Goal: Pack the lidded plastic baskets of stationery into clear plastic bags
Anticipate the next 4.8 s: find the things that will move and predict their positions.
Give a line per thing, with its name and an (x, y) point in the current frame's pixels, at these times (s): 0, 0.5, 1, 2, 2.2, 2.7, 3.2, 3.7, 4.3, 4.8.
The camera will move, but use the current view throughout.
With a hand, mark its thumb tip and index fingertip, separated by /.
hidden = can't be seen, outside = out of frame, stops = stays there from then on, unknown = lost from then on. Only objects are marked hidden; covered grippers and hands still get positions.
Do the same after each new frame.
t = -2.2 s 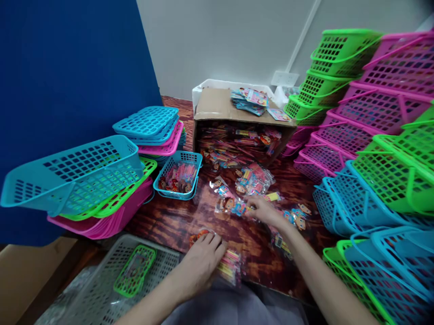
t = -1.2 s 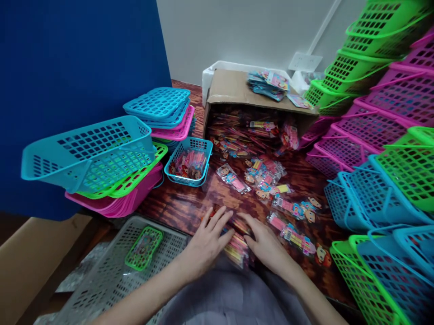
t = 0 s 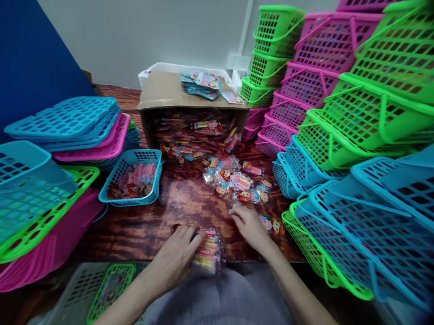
thick stack of stationery packets: (203, 247) (207, 247) (206, 247) (209, 249) (215, 252) (219, 250) stops
red-haired girl stationery packet: hidden (248, 212) (232, 213) (239, 223) (221, 217) hidden hidden hidden hidden hidden
cartoon girl stationery packet: hidden hidden hidden hidden hidden (254, 187) (250, 194) (228, 198) (215, 193) (214, 218)
left hand: (186, 259)/(207, 232) (190, 257)/(209, 231) (195, 258)/(209, 233) (194, 259)/(212, 235) (200, 261)/(217, 237) (203, 258)/(225, 232) (206, 258)/(224, 232) (205, 259)/(224, 230) (206, 259)/(223, 229) (212, 258)/(222, 231)
right hand: (236, 219)/(228, 219) (246, 213)/(247, 210) (245, 228)/(242, 228) (251, 230)/(246, 219) (234, 223)/(230, 220) (238, 189)/(236, 189) (250, 198)/(256, 199) (229, 198)/(233, 198) (228, 189)/(221, 183) (224, 227)/(218, 222)

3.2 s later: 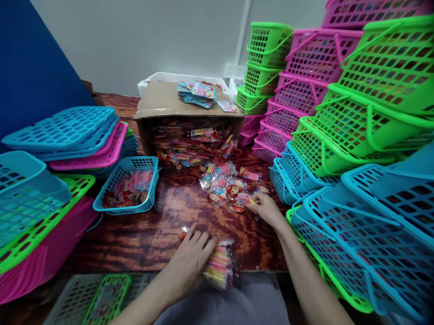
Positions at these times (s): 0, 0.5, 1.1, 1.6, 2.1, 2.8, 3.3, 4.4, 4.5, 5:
cartoon girl stationery packet: (245, 200) (223, 206) (211, 200) (208, 227) hidden hidden hidden hidden hidden hidden
cartoon girl stationery packet: hidden hidden hidden (226, 196) (226, 196) (226, 196) (227, 203) (219, 228) (218, 228) hidden
right hand: (245, 205)/(252, 206) (225, 205)/(228, 206) (224, 196)/(216, 190) (219, 236)/(212, 231) (236, 216)/(227, 209) (227, 210)/(224, 212) (235, 202)/(231, 197) (233, 229)/(218, 210) (232, 232)/(217, 212) (220, 232)/(210, 229)

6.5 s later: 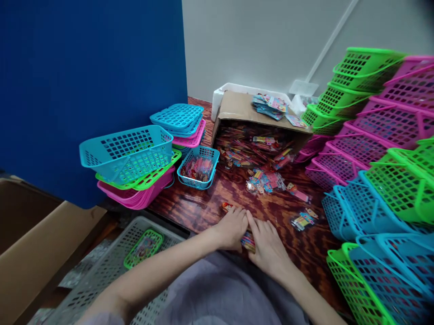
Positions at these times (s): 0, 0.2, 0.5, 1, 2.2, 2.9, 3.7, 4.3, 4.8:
small blue plastic basket: (199, 167) (199, 167) (200, 167) (224, 188) (227, 194) (228, 194) (231, 191) (217, 184) (217, 185)
thick stack of stationery packets: (245, 237) (242, 228) (239, 225) (269, 203) (228, 191) (227, 194) (235, 187) (224, 181) (223, 181)
left hand: (244, 249)/(252, 218) (223, 210)/(231, 197) (186, 174)/(184, 165) (212, 206)/(214, 193) (218, 203)/(220, 201) (216, 191)/(217, 185) (240, 197)/(241, 184) (222, 190)/(227, 176) (253, 213)/(263, 207)
right hand: (253, 249)/(247, 214) (257, 245)/(246, 218) (254, 242)/(246, 221) (265, 212)/(264, 205) (234, 189)/(238, 183) (234, 193)/(228, 186) (254, 196)/(245, 193) (268, 186)/(266, 174) (273, 201)/(276, 194)

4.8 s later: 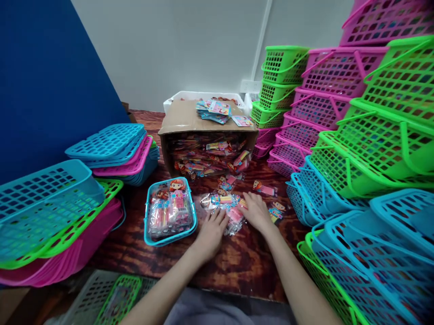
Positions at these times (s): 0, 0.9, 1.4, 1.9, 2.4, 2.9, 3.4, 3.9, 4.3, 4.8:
thin stack of stationery packets: hidden (237, 260) (240, 281) (236, 275) (235, 283) (236, 283) (211, 257) (223, 272) (223, 270) (221, 279)
pink cartoon stationery packet: hidden (230, 229) (236, 239) (259, 249) (250, 255) (249, 261) (259, 259) (244, 243) hidden hidden
left hand: (221, 229)/(230, 218) (226, 269)/(232, 265) (222, 278)/(228, 258) (228, 277)/(228, 262) (218, 282)/(226, 273) (228, 296)/(230, 290) (209, 254)/(211, 258) (219, 270)/(218, 274) (212, 270)/(223, 253) (213, 281)/(219, 274)
right hand: (239, 208)/(242, 199) (240, 241)/(237, 228) (253, 246)/(250, 249) (264, 257)/(266, 259) (258, 269)/(257, 272) (254, 275)/(254, 276) (265, 266)/(263, 263) (251, 250)/(248, 247) (226, 268)/(216, 272) (262, 192)/(262, 184)

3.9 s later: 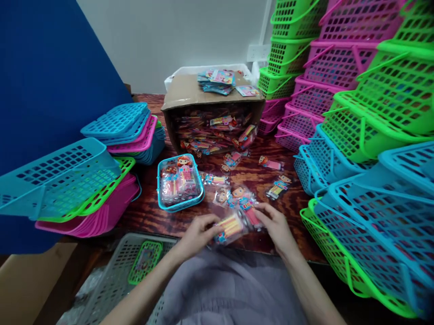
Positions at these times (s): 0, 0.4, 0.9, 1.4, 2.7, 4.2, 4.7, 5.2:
pink cartoon stationery packet: (271, 163) (271, 163) (268, 162) (251, 172) (226, 219) hidden hidden hidden
left hand: (224, 227)/(224, 230) (219, 228)/(228, 215) (220, 238)/(225, 233) (221, 232)/(223, 231) (217, 229)/(220, 227) unknown
right hand: (253, 212)/(252, 210) (231, 226)/(222, 229) (267, 165)/(268, 158) (247, 171)/(244, 171) (232, 221)/(227, 225) (234, 224)/(230, 223) (222, 153)/(217, 150) (232, 154)/(226, 149)

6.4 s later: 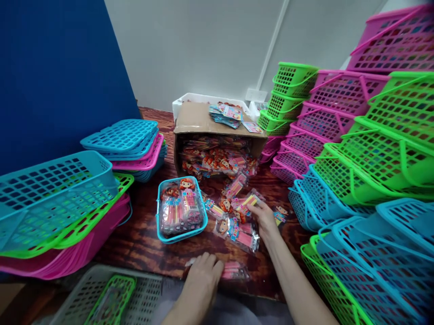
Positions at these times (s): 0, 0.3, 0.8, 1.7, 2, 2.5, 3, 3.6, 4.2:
thin stack of stationery packets: (225, 270) (238, 274) (231, 268) (229, 262) (228, 274) (228, 277) (227, 278) stops
yellow and pink stationery packet: (248, 205) (229, 233) (229, 250) hidden hidden hidden hidden hidden hidden
left hand: (216, 274)/(222, 271) (235, 281)/(242, 273) (220, 268)/(229, 260) (216, 273)/(238, 252) (219, 280)/(225, 279) (224, 276)/(223, 276) (223, 278)/(224, 276) (224, 285)/(225, 277) (225, 283)/(226, 276)
right hand: (246, 205)/(250, 202) (235, 234)/(234, 232) (237, 253)/(230, 248) (240, 201)/(234, 199) (244, 208)/(242, 206) (247, 206)/(240, 198) (241, 202)/(242, 199) (239, 198)/(238, 194) (244, 205)/(239, 203)

